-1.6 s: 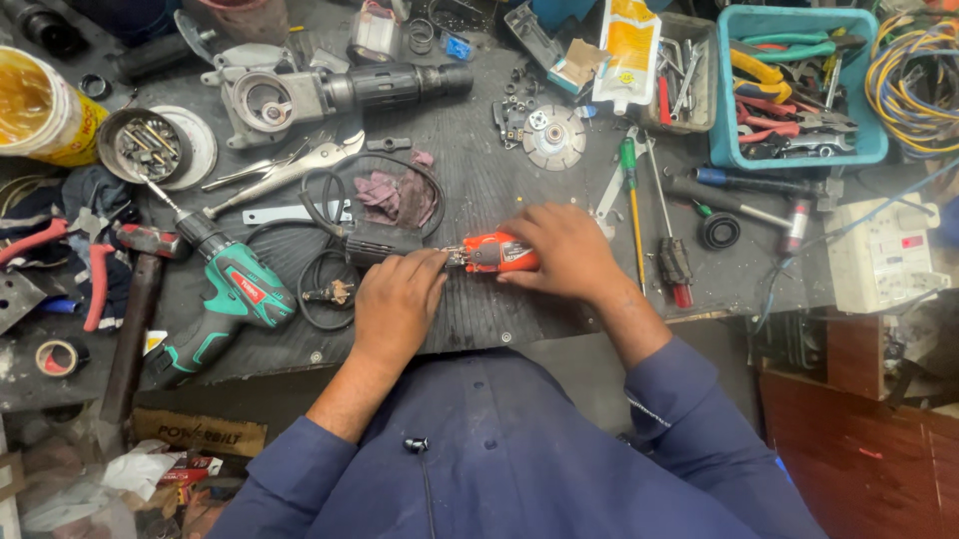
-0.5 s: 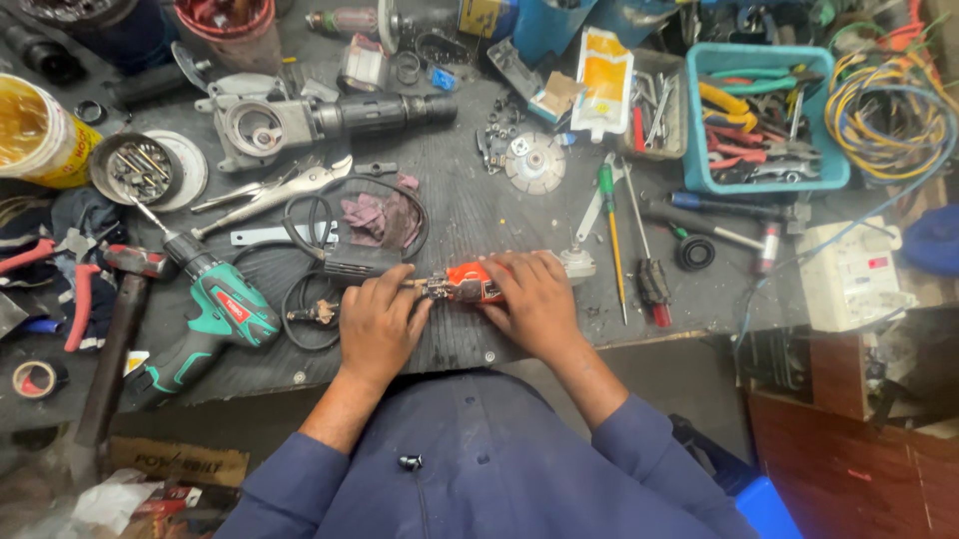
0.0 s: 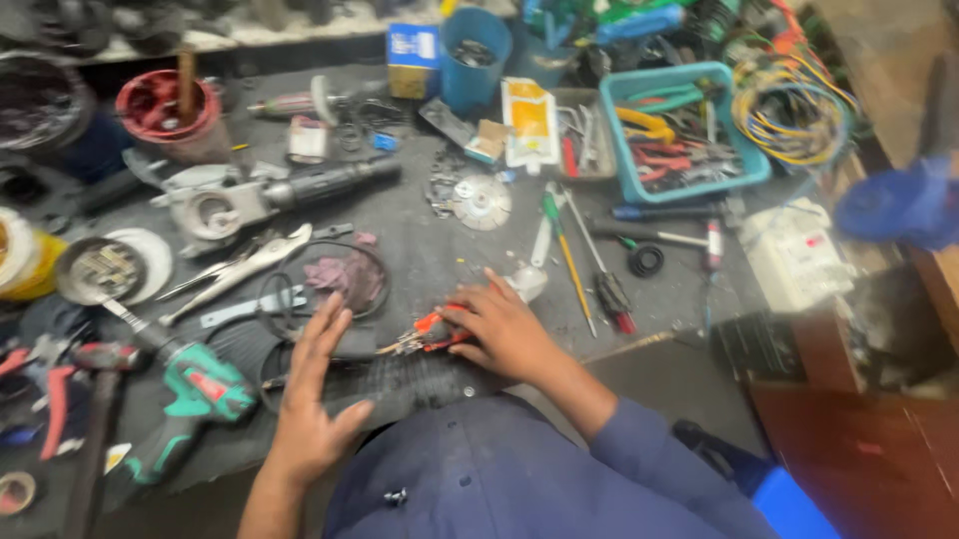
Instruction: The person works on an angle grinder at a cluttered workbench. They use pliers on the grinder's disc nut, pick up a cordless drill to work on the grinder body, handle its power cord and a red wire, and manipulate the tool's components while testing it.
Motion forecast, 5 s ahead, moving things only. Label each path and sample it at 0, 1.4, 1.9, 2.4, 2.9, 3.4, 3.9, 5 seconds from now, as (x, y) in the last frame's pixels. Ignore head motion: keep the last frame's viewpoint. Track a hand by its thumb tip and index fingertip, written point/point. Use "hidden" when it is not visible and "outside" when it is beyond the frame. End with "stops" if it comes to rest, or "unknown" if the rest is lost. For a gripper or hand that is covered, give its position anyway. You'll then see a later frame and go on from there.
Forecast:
orange angle grinder: (457, 320) (472, 313) (475, 311) (474, 310) (487, 300) (473, 303) (465, 317) (460, 317)
green cordless drill: (195, 389) (186, 427) (352, 399) (377, 382) (382, 338) (303, 343) (176, 424) (202, 404)
small dark plastic cover: (439, 332) (433, 333) (433, 333) (431, 334) hidden hidden hidden (448, 237)
left hand: (381, 401)/(345, 311) (238, 457)/(208, 407) (352, 430)/(330, 395) (361, 427)/(352, 369) (369, 378)/(359, 327) (315, 395)/(280, 354) (216, 449)/(202, 400) (397, 366)/(396, 346)
right hand: (458, 353)/(444, 311) (419, 347)/(428, 313) (420, 346)/(423, 302) (422, 348)/(418, 304) (431, 347)/(427, 325) (436, 358)/(438, 342) (445, 263)/(448, 252) (466, 341)/(461, 320)

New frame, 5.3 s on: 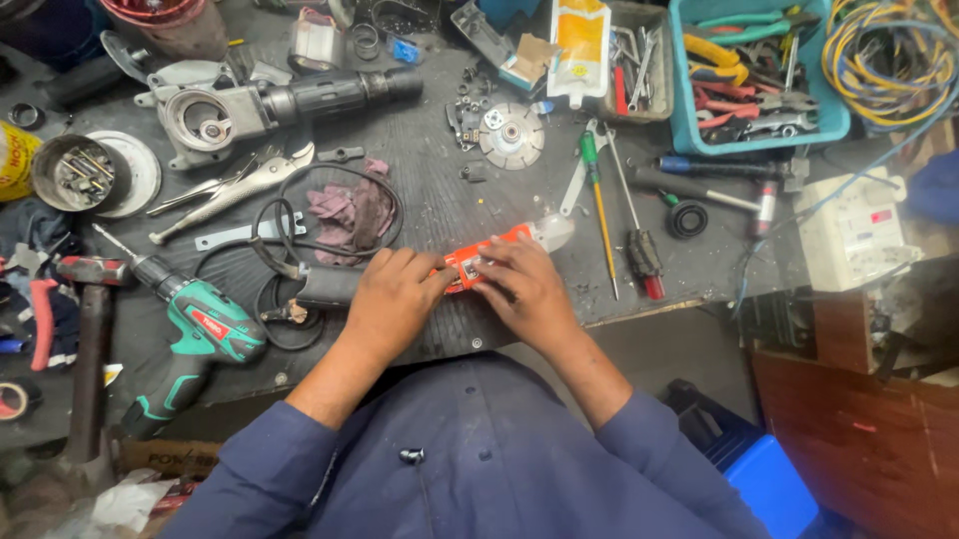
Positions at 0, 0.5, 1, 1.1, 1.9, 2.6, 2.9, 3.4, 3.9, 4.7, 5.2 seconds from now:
left hand: (445, 286)/(450, 272) (437, 288)/(445, 277) (441, 274)/(435, 268) (443, 282)/(437, 264) (444, 273)/(431, 255) (457, 289)/(444, 281) (462, 271)/(458, 262) (459, 260)/(443, 246) (445, 274)/(435, 271) (442, 270)/(434, 251) (444, 283)/(441, 267)

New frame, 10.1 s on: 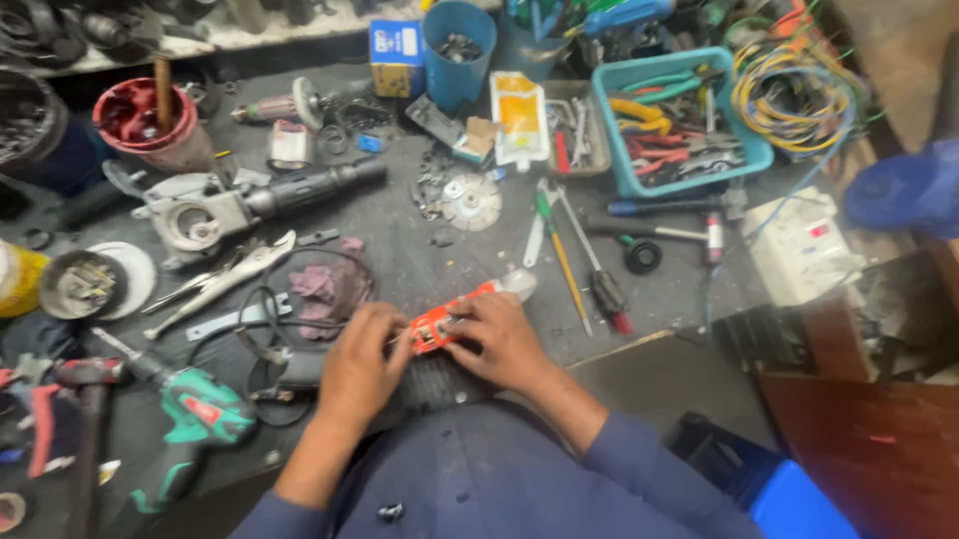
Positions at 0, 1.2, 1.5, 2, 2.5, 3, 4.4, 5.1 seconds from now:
orange angle grinder: (457, 316) (473, 317) (465, 315) (459, 314) (459, 313) (470, 339) (465, 334) (462, 319)
left hand: (409, 335)/(400, 324) (451, 337)/(450, 297) (444, 372)/(420, 339) (440, 339)/(429, 313) (428, 368)/(428, 352) (400, 373)/(395, 347) (401, 374)/(399, 347) (398, 358)/(394, 323)
right hand: (450, 348)/(450, 326) (592, 239)/(564, 236) (584, 320)/(582, 311) (527, 299)/(526, 285) (505, 278)/(507, 251) (543, 318)/(546, 298) (524, 298)/(532, 284) (514, 290)/(520, 266)

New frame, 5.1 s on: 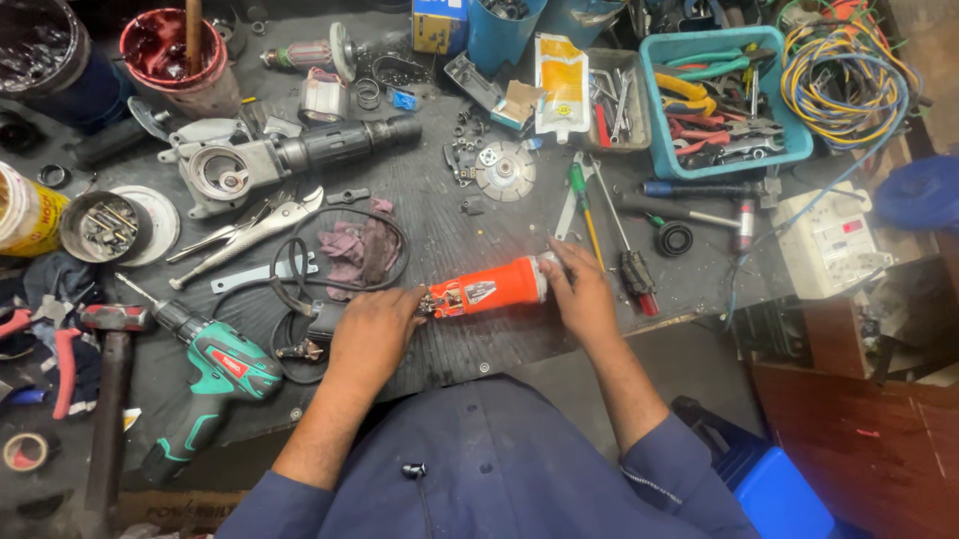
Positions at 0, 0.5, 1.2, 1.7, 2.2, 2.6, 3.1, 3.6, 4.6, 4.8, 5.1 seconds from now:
orange angle grinder: (489, 289) (489, 288) (490, 289) (490, 291) (492, 291) (490, 294) (491, 288) (491, 285) (497, 309) (496, 319) (495, 318)
left hand: (422, 324)/(420, 288) (426, 322)/(420, 286) (427, 323)/(421, 296) (427, 323)/(421, 296) (427, 324)/(421, 297) (427, 326)/(420, 298) (426, 322)/(419, 294) (425, 318)/(418, 292) (424, 338)/(424, 294) (422, 348)/(430, 303) (447, 353)/(450, 286)
right hand: (544, 263)/(551, 239) (543, 263)/(549, 239) (542, 266)/(550, 240) (542, 267)/(550, 240) (541, 270)/(549, 241) (541, 274)/(549, 241) (539, 264)/(546, 239) (536, 258)/(542, 237) (549, 312)/(558, 269) (555, 315)/(558, 302) (549, 322)/(557, 311)

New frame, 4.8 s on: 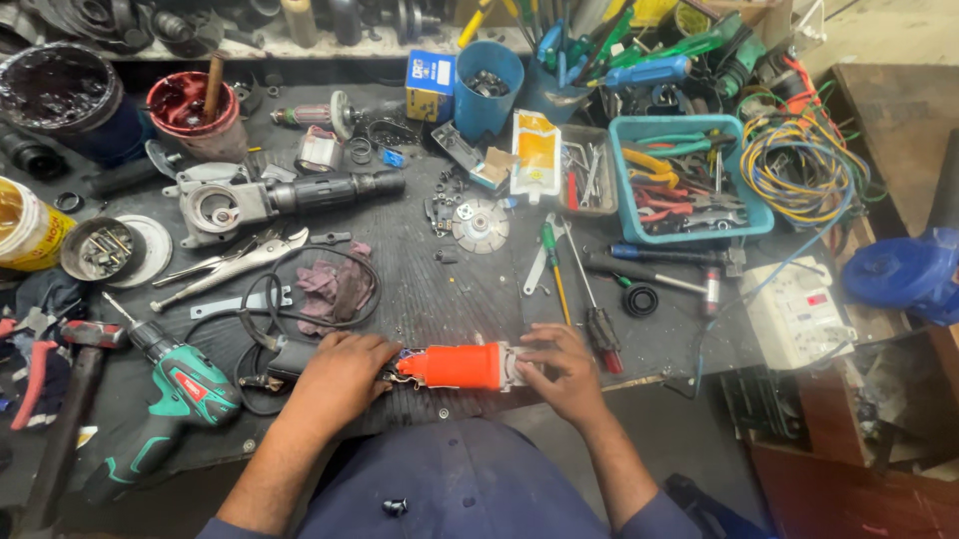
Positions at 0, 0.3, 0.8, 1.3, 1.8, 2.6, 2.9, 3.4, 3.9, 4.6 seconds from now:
orange angle grinder: (458, 367) (456, 365) (458, 368) (458, 369) (453, 330) stops
black grinder rear housing: (292, 361) (297, 360) (297, 361) (293, 363) (292, 356) (305, 355) (309, 362) (309, 362) (293, 321) (305, 329)
left hand: (387, 392)/(398, 347) (408, 398)/(418, 331) (406, 402)/(403, 342) (391, 394)/(386, 368) (369, 378)/(368, 341) (370, 374)/(365, 355) (265, 396)/(262, 380) (267, 392)/(275, 366) (279, 401)/(281, 384) (287, 403)/(292, 378)
right hand: (520, 369)/(523, 356) (513, 375)/(522, 364) (514, 374)/(529, 364) (503, 408)/(498, 338) (508, 329)/(517, 296) (437, 403)/(439, 391) (437, 408)/(438, 400) (393, 412)/(392, 398) (304, 351)/(288, 313) (422, 415)/(421, 398)

